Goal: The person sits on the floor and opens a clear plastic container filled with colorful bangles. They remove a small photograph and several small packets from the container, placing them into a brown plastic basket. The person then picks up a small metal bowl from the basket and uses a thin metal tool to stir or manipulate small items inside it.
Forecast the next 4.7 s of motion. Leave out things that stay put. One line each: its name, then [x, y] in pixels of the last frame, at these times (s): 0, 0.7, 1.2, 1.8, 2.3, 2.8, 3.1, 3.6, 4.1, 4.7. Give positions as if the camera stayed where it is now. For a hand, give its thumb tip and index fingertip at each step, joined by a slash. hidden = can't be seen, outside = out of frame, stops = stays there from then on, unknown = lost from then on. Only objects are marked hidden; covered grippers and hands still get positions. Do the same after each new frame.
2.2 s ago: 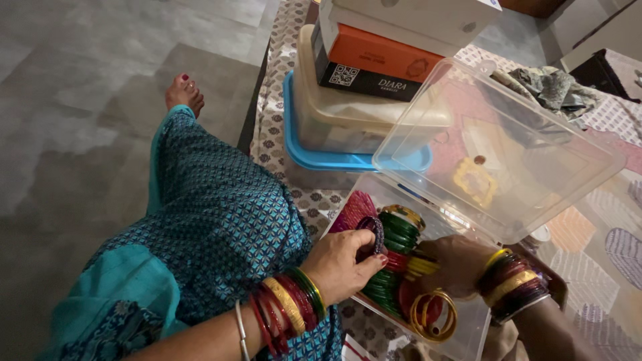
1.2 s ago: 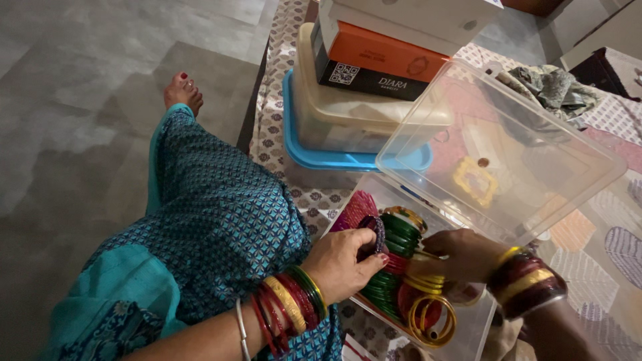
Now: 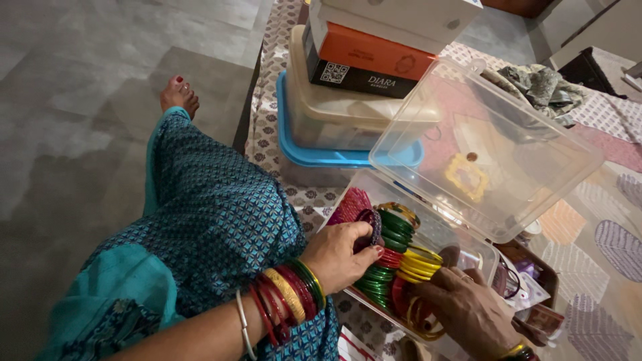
golden bangles bunch: [424, 317] [437, 317] [465, 294] [444, 237] [423, 246] stops
dark purple bangles: [369, 229] [368, 229] [368, 229] [367, 228] [363, 228] [365, 230] [365, 230] [366, 230] [371, 229] [396, 235]
left hand: [381, 249]/[372, 244] [380, 250]/[370, 246] [379, 251]/[371, 246] [379, 251]/[370, 248] [378, 251]/[368, 248] [378, 252]/[368, 249] [378, 252]/[368, 249] [380, 252]/[371, 247] [383, 251]/[377, 246] [397, 232]/[408, 238]
right hand: [434, 306]/[408, 284] [445, 306]/[427, 294] [471, 296]/[465, 263] [445, 251]/[441, 238] [427, 253]/[419, 231] [429, 267]/[417, 230] [431, 269]/[421, 230] [430, 275]/[421, 233] [430, 287]/[412, 239] [399, 259]/[393, 246]

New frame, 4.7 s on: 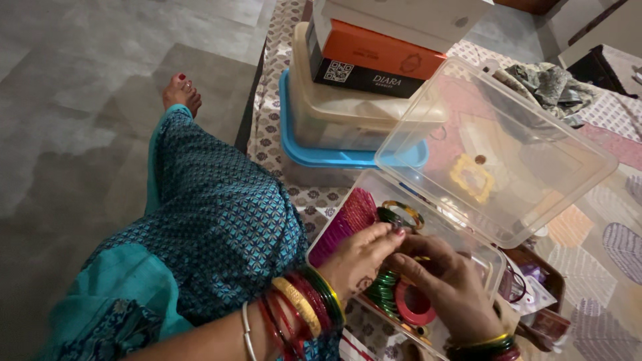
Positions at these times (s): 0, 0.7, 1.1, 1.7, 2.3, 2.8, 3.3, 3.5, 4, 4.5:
dark purple bangles: [399, 237] [449, 226] [439, 248] [434, 237] [430, 234] [426, 232] [432, 234] [442, 240] stops
small olive-gold tube: hidden hidden hidden hidden hidden hidden hidden hidden [437, 303] [411, 281]
left hand: [400, 234]/[412, 240] [387, 240]/[382, 230] [379, 250]/[378, 237] [377, 255]/[377, 240] [376, 256]/[376, 241] [374, 255]/[376, 240] [374, 257]/[375, 243] [375, 258]/[375, 245] [386, 269]/[387, 253] [423, 297]/[412, 284]
right hand: [402, 262]/[397, 247] [461, 254]/[457, 241] [446, 275]/[438, 260] [446, 258]/[437, 222] [447, 260]/[435, 228] [443, 260]/[433, 232] [444, 267]/[436, 243] [425, 322]/[415, 310] [447, 307]/[441, 289] [439, 318]/[435, 305]

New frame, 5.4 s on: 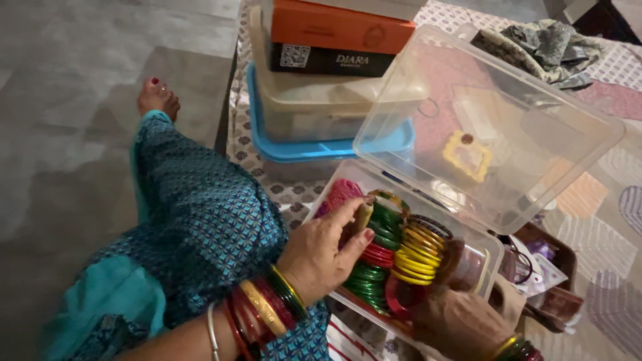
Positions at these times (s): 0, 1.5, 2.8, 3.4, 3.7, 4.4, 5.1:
small olive-gold tube: [360, 219] [357, 235] [344, 230] [336, 224] [331, 186] hidden hidden
white packs with red stripes: [348, 341] [348, 341] hidden [376, 323] [356, 262] [379, 303] [379, 303]
left hand: [369, 233]/[364, 202] [359, 247]/[359, 228] [347, 248]/[361, 200] [343, 235]/[351, 195] [339, 200]/[340, 165] [348, 257]/[372, 245] [368, 263]/[378, 233]
right hand: [404, 326]/[404, 318] [437, 335]/[443, 333] [401, 340]/[394, 326] [434, 330]/[416, 296] [396, 301]/[377, 267] outside/[504, 334] [519, 270]/[529, 243]

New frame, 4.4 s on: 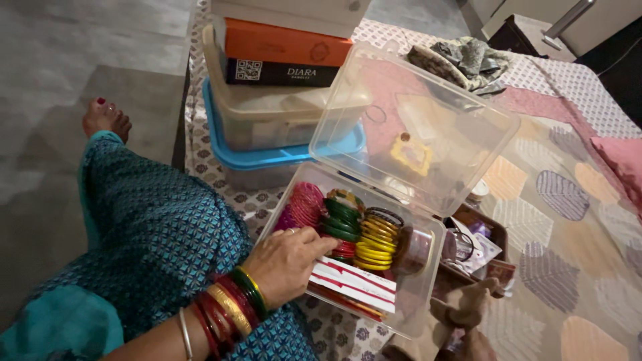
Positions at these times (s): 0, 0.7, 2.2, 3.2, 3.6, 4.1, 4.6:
white and lilac bindi card: [480, 255] [480, 255] [347, 236] [328, 232] hidden hidden hidden
white and lilac bindi card: hidden hidden [482, 249] [398, 233] [343, 235] [333, 240] [337, 244]
left hand: [313, 256]/[334, 243] [331, 258]/[338, 230] [345, 242]/[341, 208] [330, 247]/[342, 214] [320, 242]/[319, 197] [326, 243]/[336, 214] [332, 245]/[340, 219]
right hand: [446, 348]/[457, 313] [456, 247]/[462, 224] [482, 250]/[485, 242] [423, 236]/[424, 215] [355, 242]/[357, 220] [453, 212]/[460, 201] [478, 238]/[486, 230]

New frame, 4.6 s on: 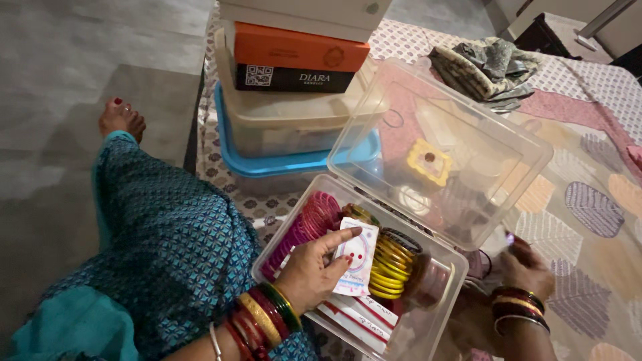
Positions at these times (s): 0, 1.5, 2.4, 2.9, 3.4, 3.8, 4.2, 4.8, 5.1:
white and lilac bindi card: [354, 258] [365, 258] [342, 242] hidden hidden hidden hidden hidden hidden
clear packet of red bindis: [496, 241] [409, 284] [387, 262] [362, 270] [360, 265] [362, 267] [369, 269] [365, 278] [361, 274]
card with ring of bindis: hidden [470, 241] [470, 241] [470, 241] [470, 241] [486, 244] [476, 264] [396, 265] [378, 262]
left hand: [349, 259]/[358, 232] [357, 263]/[368, 240] [333, 249]/[322, 206] [341, 254]/[359, 227] [349, 264]/[349, 224] [349, 266]/[349, 230] [356, 268]/[359, 227] [348, 275]/[361, 243] [336, 270]/[347, 231]
right hand: [505, 254]/[514, 246] [442, 302]/[429, 283] [412, 271]/[412, 252] [379, 272]/[379, 253] [454, 256]/[519, 233] [491, 243]/[504, 238] [486, 255]/[505, 244] [395, 277]/[388, 251] [384, 273]/[374, 255]

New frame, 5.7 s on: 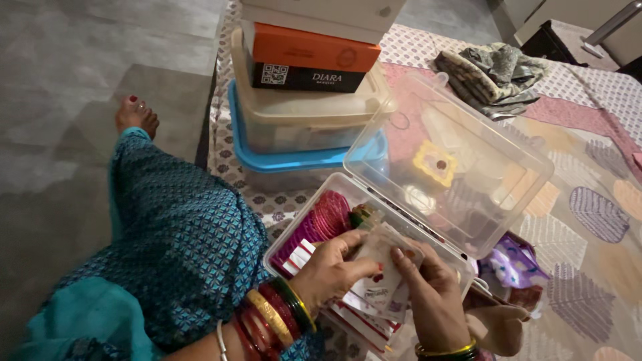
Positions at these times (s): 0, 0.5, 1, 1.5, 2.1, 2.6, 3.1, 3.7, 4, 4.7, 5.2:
clear packet of red bindis: [380, 269] [371, 260] [393, 272] [458, 267] [403, 217] [409, 226] [388, 248] [388, 248] [387, 248] [372, 245] [332, 238]
card with ring of bindis: [403, 281] [387, 289] [408, 301] [477, 300] [444, 235] [405, 265] hidden hidden hidden hidden hidden
shiny purple packet: [513, 263] [513, 263] [513, 263] [513, 263] [513, 263] [513, 263] [525, 245] [560, 287] stops
small orange and white packet: hidden hidden hidden hidden hidden hidden hidden [537, 287] [536, 290] [427, 223] [395, 214]
left hand: [381, 265]/[385, 245] [371, 249]/[361, 215] [386, 259]/[402, 225] [463, 252]/[460, 241] [403, 212]/[384, 175] [412, 220]/[406, 188] [394, 242]/[383, 210] [391, 243]/[388, 219] [392, 244]/[387, 219] [365, 229]/[388, 213] [324, 223]/[338, 204]
right hand: [398, 255]/[391, 243] [486, 252]/[490, 245] [467, 253]/[468, 255] [526, 280]/[547, 266] [439, 253]/[447, 243] [505, 265]/[500, 246] [535, 262]/[539, 256] [542, 279]/[555, 278] [535, 297]/[555, 293] [465, 241]/[444, 229] [425, 218]/[399, 209]

